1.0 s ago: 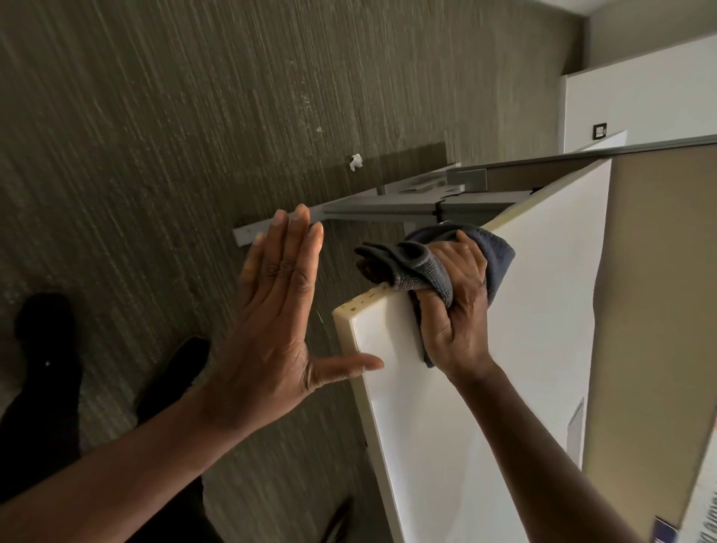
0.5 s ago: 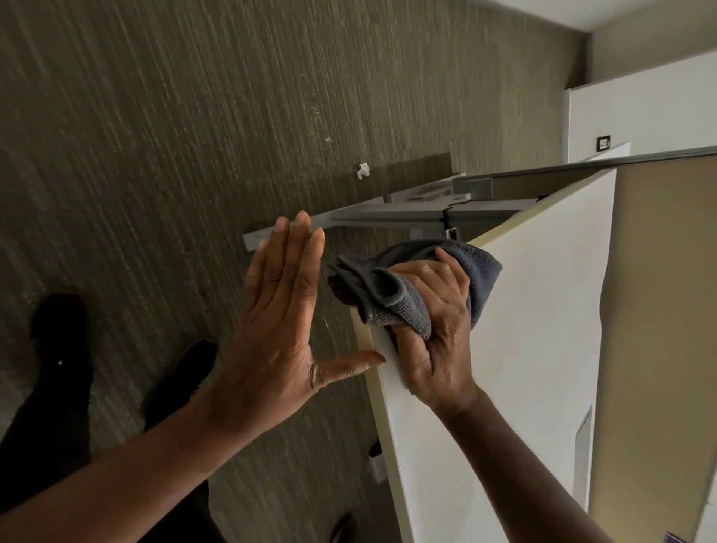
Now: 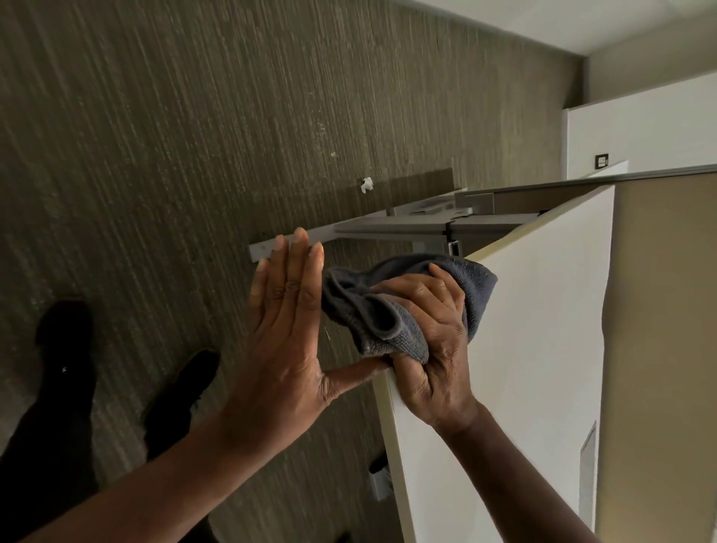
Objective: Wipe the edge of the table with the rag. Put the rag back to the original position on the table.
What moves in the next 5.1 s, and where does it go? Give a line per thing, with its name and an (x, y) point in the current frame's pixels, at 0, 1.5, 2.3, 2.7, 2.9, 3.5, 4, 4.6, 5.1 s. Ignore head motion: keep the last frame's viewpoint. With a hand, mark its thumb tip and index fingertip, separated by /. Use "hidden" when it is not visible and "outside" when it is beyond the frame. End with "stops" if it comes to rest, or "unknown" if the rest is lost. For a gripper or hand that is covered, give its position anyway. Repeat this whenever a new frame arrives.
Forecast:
blue-gray rag: (409, 298) (500, 314) (527, 392) (521, 381) (533, 393) (600, 408) (678, 422) (675, 452) (668, 421)
left hand: (390, 350)/(308, 249) (411, 365)/(363, 268) (445, 295)/(391, 321) (515, 365)/(482, 333) (507, 361)/(483, 330) (637, 375)/(618, 326) outside (666, 399)/(648, 365) (668, 390)/(674, 353)
right hand: (405, 316)/(373, 288) (478, 296)/(472, 278) (497, 422)/(460, 337) (469, 432)/(500, 345) (468, 519)/(545, 360) (643, 458)/(623, 417) (633, 449)/(594, 416) (710, 494)/(707, 469) (680, 456)/(679, 434)

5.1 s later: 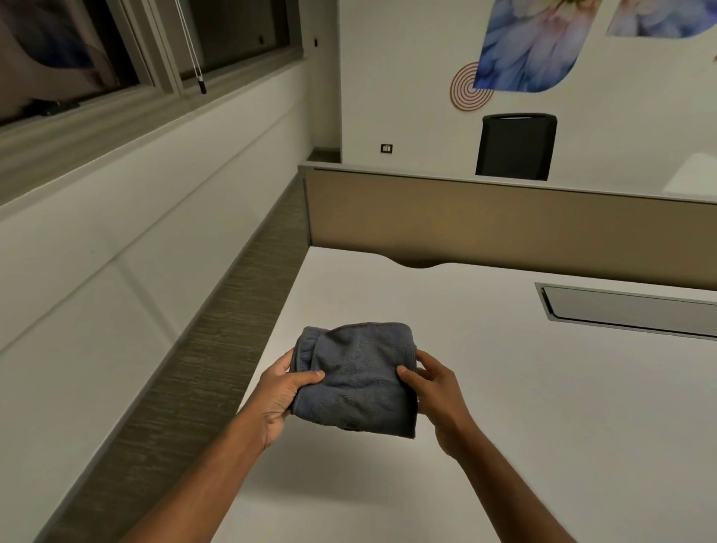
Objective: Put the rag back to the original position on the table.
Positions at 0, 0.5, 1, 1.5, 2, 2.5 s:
blue-gray rag: (356, 377) (343, 321) (343, 287) (354, 291) stops
left hand: (326, 376)/(319, 347) (319, 318)/(314, 291) (323, 287)/(316, 265) (334, 287)/(331, 270) (334, 288)/(318, 275) (319, 309)/(318, 292)
right hand: (400, 367)/(400, 347) (377, 315)/(387, 300) (371, 282)/(380, 270) (380, 286)/(390, 283) (379, 288)/(400, 287) (371, 304)/(385, 293)

